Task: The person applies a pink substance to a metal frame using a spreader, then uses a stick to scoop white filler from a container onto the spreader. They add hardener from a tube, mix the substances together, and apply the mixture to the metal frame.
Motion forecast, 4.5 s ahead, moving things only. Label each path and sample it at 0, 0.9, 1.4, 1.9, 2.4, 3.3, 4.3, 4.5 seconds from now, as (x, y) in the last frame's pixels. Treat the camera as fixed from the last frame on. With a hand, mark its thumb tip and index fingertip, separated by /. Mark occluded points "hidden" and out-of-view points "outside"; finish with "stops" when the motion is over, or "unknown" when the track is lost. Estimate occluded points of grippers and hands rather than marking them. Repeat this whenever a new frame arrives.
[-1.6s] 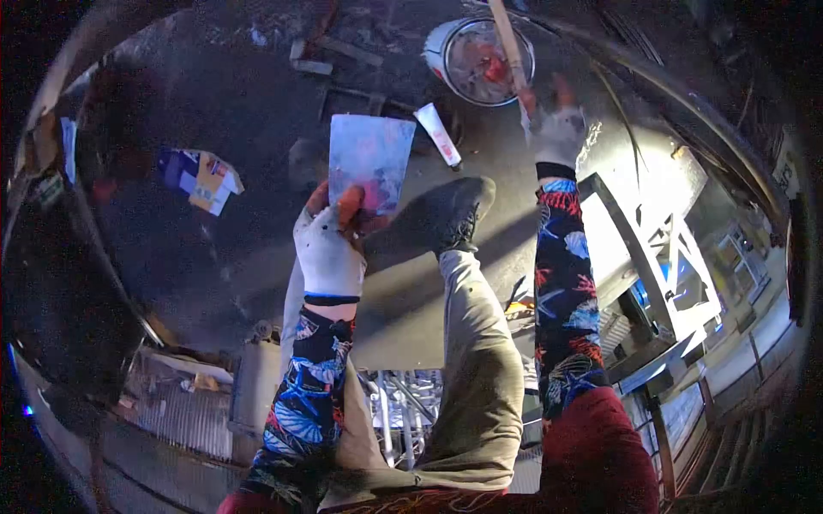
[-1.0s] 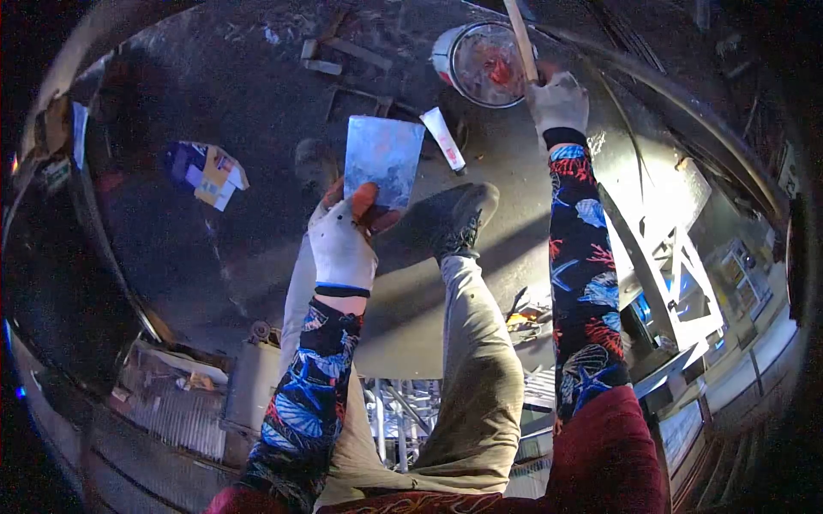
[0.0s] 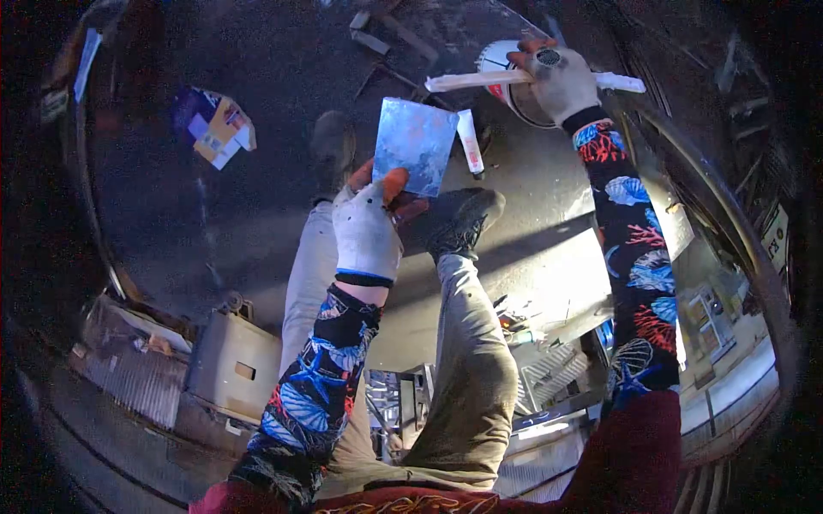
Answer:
large metal spreader plate: (414, 148) (323, 136) (344, 138) (405, 133) (409, 139) (420, 138) (550, 114) (543, 119)
wooden stick: (534, 78) (507, 120) (436, 123) (593, 162) (614, 146) (552, 114) (586, 163) (581, 166)
round metal can lid: (532, 93) (488, 156) (435, 97) (448, 99) stops
left hand: (398, 173)/(393, 156) (322, 172)/(321, 161) (331, 175)/(331, 159) (378, 162)/(379, 146) (386, 161)/(387, 149) (395, 166)/(394, 149) (522, 123)/(525, 113) (513, 130)/(512, 119)
right hand: (534, 65)/(521, 54) (513, 141)/(527, 114) (430, 121)/(441, 116) (589, 173)/(600, 172) (592, 119)/(601, 117) (543, 99)/(555, 81) (589, 183)/(594, 163) (587, 200)/(589, 171)

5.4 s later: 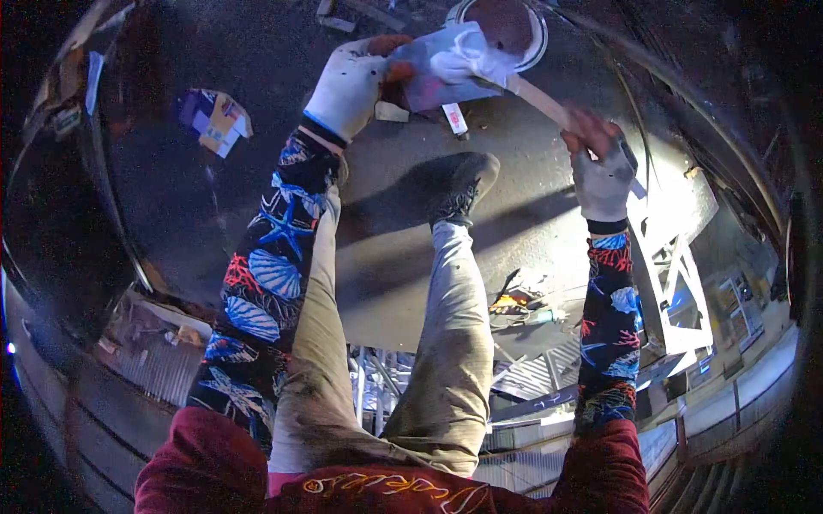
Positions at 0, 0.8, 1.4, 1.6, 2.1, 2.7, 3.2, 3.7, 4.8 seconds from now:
large metal spreader plate: (446, 67) (452, 80) (435, 93) (433, 86) (428, 99) (441, 101) (396, 86) (327, 123) (272, 82)
wooden stick: (559, 114) (556, 111) (558, 114) (560, 115) (551, 120) (559, 98) (560, 116) (516, 74) (427, 61)
round metal can lid: (384, 52) (384, 52) (384, 52) (384, 52) (384, 52) (384, 52) (384, 52) (384, 52) (388, 85)
left hand: (407, 65)/(412, 44) (409, 69)/(428, 42) (403, 71)/(421, 51) (404, 63)/(417, 51) (390, 88)/(402, 67) (388, 89)/(406, 68) (330, 95)/(347, 70) (282, 154)/(292, 129) (244, 126)/(247, 108)
right hand: (573, 138)/(572, 112) (591, 142)/(564, 108) (576, 135)/(570, 111) (567, 132)/(567, 112) (562, 138)/(562, 116) (576, 114)/(573, 94) (593, 134)/(574, 106) (514, 95)/(528, 79) (418, 83)/(446, 89)

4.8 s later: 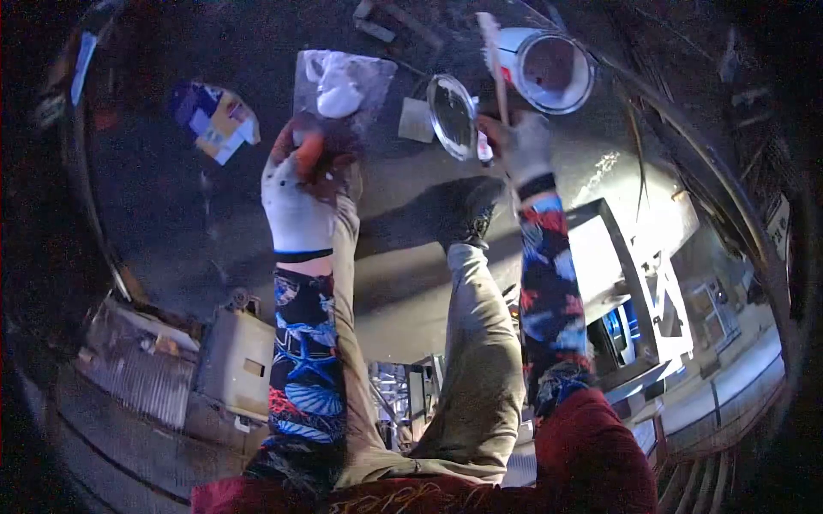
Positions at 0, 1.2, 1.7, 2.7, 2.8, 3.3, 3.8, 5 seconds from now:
large metal spreader plate: (341, 96) (387, 96) (395, 93) (399, 104) (396, 101) (383, 87) (391, 113) (420, 102)
wooden stick: (502, 103) (569, 72) (586, 64) (573, 120) stops
round metal can lid: (453, 117) (550, 75) (558, 71) (549, 69) stops
white hardener tube: (484, 139) (484, 139) (484, 139) (471, 126) (469, 132) (399, 222) stops
left hand: (305, 145)/(302, 122) (331, 144)/(336, 115) (343, 133)/(346, 109) (359, 142)/(356, 115) (355, 137)/(352, 112) (333, 124)/(335, 96) (360, 119)/(369, 104) (370, 115)/(374, 89)
right hand: (479, 119)/(497, 125) (557, 76)/(576, 64) (519, 88)/(582, 61) (474, 152)/(487, 156) (467, 160)/(479, 165) (439, 268)/(425, 253) (424, 289)/(431, 252) (441, 260)/(426, 237)

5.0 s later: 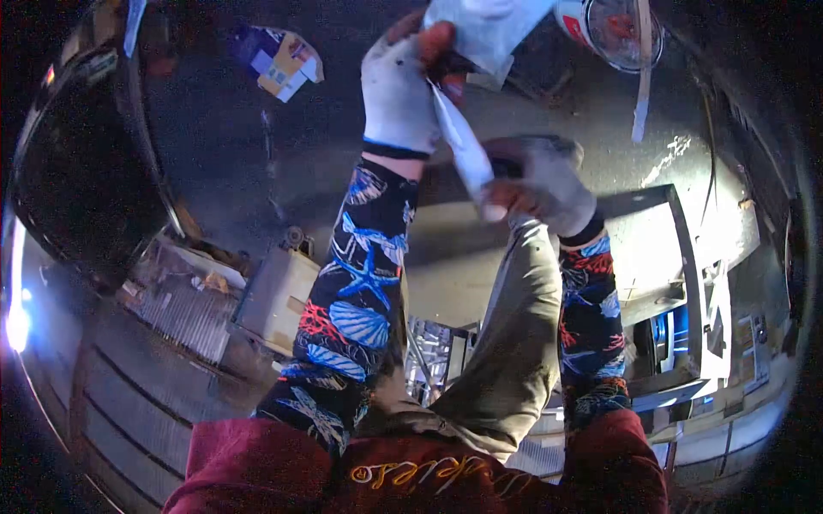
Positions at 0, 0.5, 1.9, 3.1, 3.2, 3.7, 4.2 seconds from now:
large metal spreader plate: (485, 26) (519, 26) (541, 45) (537, 49) (538, 49) (533, 48) (524, 44)
white hardener tube: (463, 144) (655, 111) (655, 97) (667, 98) (669, 96) (676, 94) (670, 98)
left hand: (433, 32)/(438, 13) (478, 42)/(461, 16) (506, 57)/(495, 33) (500, 63)/(493, 37) (500, 63)/(493, 37) (498, 62)/(489, 37) (488, 53)/(485, 34)
right hand: (502, 196)/(489, 172) (662, 132)/(632, 100) (667, 107)/(621, 66) (651, 110)/(634, 79) (639, 106)/(631, 79) (667, 113)/(637, 69) (657, 117)/(631, 81)

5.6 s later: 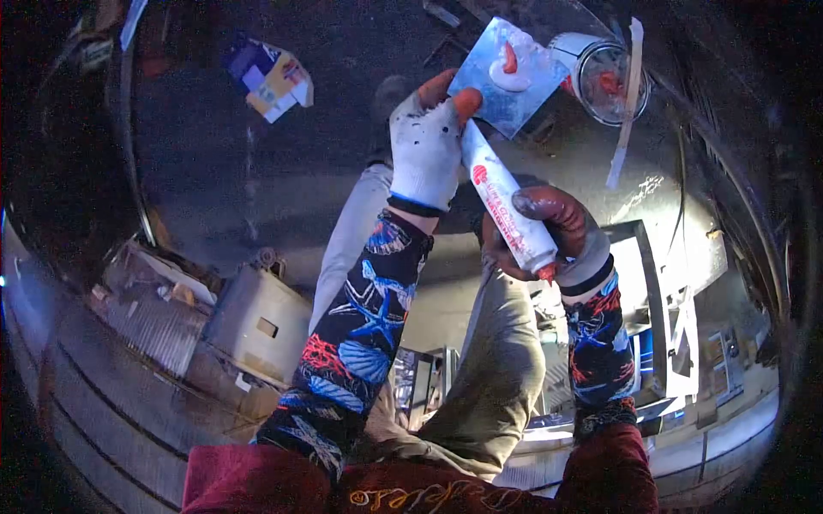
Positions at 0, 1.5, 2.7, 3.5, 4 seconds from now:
white hardener tube: (505, 206) (467, 175) (471, 169) (479, 165) (478, 172)
left hand: (470, 96)/(459, 73) (401, 71)/(389, 59) (396, 68)/(383, 60) (405, 69)/(397, 58) (404, 75)/(393, 64)
right hand: (529, 198)/(496, 219) (510, 263)/(570, 213) (520, 233)/(557, 192) (534, 225)/(536, 218) (538, 224)/(564, 186)

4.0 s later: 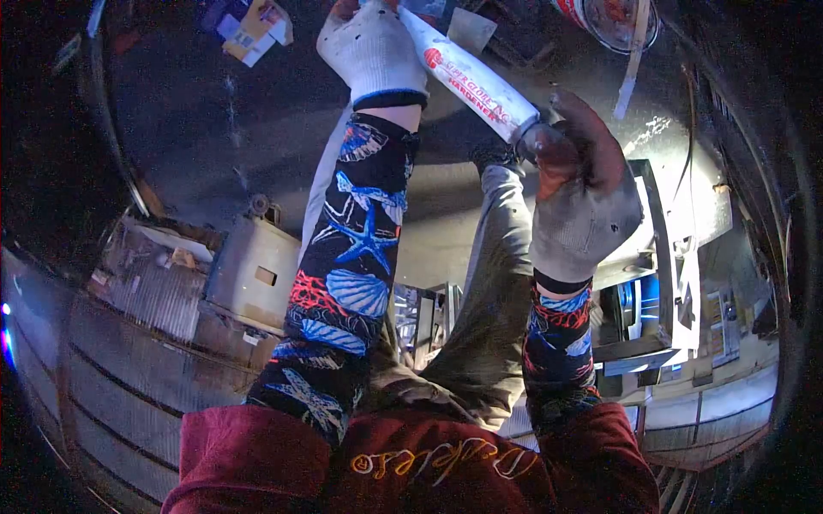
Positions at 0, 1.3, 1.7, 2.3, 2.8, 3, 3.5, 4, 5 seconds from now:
large metal spreader plate: hidden hidden hidden hidden outside outside outside outside (640, 20)
white hardener tube: (473, 81) (472, 84) (471, 80) (472, 79) (462, 85) (461, 91) (497, 84) (550, 39) (550, 39)
small metal spreader plate: (472, 31) (472, 31) (472, 31) (472, 31) (472, 31) (472, 31) (472, 31) (475, 38) (601, 273)
left hand: outside outside outside outside outside outside (368, 2)/outside (395, 3)/outside (568, 75)/(581, 24)
right hand: (548, 134)/(576, 95) (541, 142)/(563, 110) (522, 170)/(558, 112) (527, 161)/(548, 146) (529, 166)/(556, 123) (511, 158)/(544, 115) (551, 131)/(532, 127) (475, 70)/(481, 73) (656, 329)/(652, 317)

